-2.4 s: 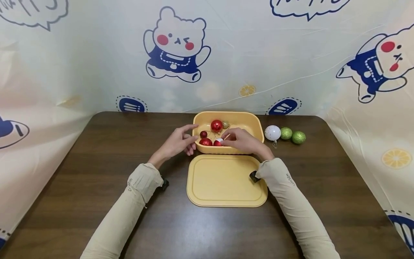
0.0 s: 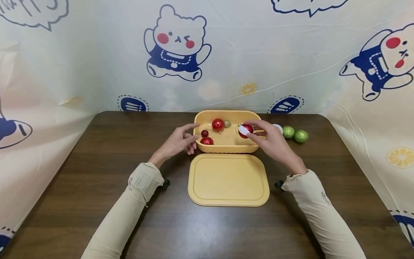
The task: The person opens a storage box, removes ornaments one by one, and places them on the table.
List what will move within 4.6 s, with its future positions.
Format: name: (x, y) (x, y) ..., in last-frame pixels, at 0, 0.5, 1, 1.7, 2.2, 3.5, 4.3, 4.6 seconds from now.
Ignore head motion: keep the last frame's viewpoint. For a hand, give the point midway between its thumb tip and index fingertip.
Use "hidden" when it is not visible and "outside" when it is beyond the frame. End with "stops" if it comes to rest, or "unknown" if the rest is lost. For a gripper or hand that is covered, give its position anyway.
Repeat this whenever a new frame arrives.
red and white striped ball ornament: (245, 131) (264, 129) (278, 136) (277, 145) (276, 144) hidden (276, 143) (276, 143)
right hand: (240, 130) (261, 127) (273, 136) (275, 144) (277, 140) (251, 130) (217, 139) (213, 143)

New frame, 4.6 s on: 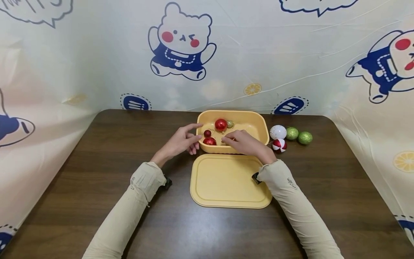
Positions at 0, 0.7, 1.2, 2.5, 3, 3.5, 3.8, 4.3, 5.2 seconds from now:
textured red ball ornament: (210, 142) (210, 142) (208, 141) (220, 133) (230, 132) (239, 137) (245, 138) (266, 140) (297, 139)
right hand: (217, 143) (211, 139) (203, 139) (212, 131) (221, 130) (231, 136) (237, 139) (259, 139) (292, 138)

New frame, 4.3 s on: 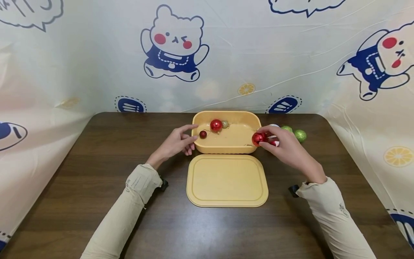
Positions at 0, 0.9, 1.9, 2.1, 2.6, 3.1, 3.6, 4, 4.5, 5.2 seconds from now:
textured red ball ornament: (259, 139) (290, 138) (288, 142) (288, 142) (283, 141) (286, 142) stops
right hand: (253, 139) (286, 137) (284, 141) (283, 141) (283, 139) (279, 138) (259, 134) (238, 129) (223, 125) (207, 127)

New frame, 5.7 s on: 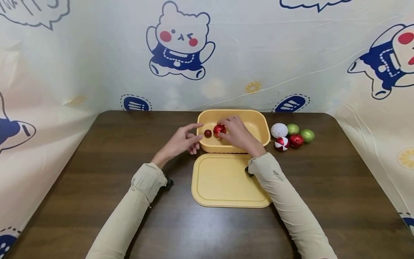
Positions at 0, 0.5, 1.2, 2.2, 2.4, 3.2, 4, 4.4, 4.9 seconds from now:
shiny red ball ornament: (220, 131) (220, 126) (222, 122) (240, 127) (245, 127) (279, 129) (314, 132) (313, 141) (309, 142)
right hand: (212, 130) (211, 125) (214, 120) (232, 126) (236, 127) (272, 127) (308, 130) (308, 140) (303, 140)

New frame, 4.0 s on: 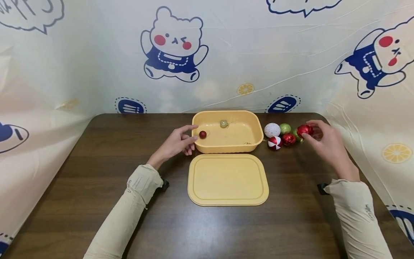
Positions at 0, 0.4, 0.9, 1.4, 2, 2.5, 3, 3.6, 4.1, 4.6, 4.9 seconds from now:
shiny red ball ornament: (304, 131) (304, 140) (300, 141) stops
right hand: (299, 129) (299, 138) (295, 139) (296, 137) (292, 129) (269, 125) (249, 126) (228, 127) (212, 130) (200, 131) (196, 132)

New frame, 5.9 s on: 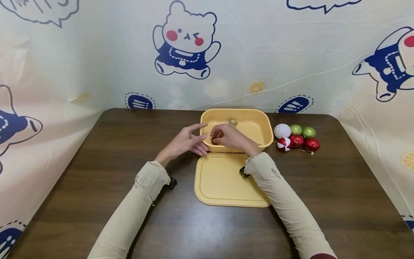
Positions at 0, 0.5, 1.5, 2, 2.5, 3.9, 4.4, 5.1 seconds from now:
small dark red ball ornament: (215, 140) (216, 139) (227, 130) (244, 132) (261, 135) (293, 148) (294, 154) (294, 155)
right hand: (206, 140) (207, 138) (217, 130) (234, 132) (253, 136) (284, 148) (286, 155) (287, 156)

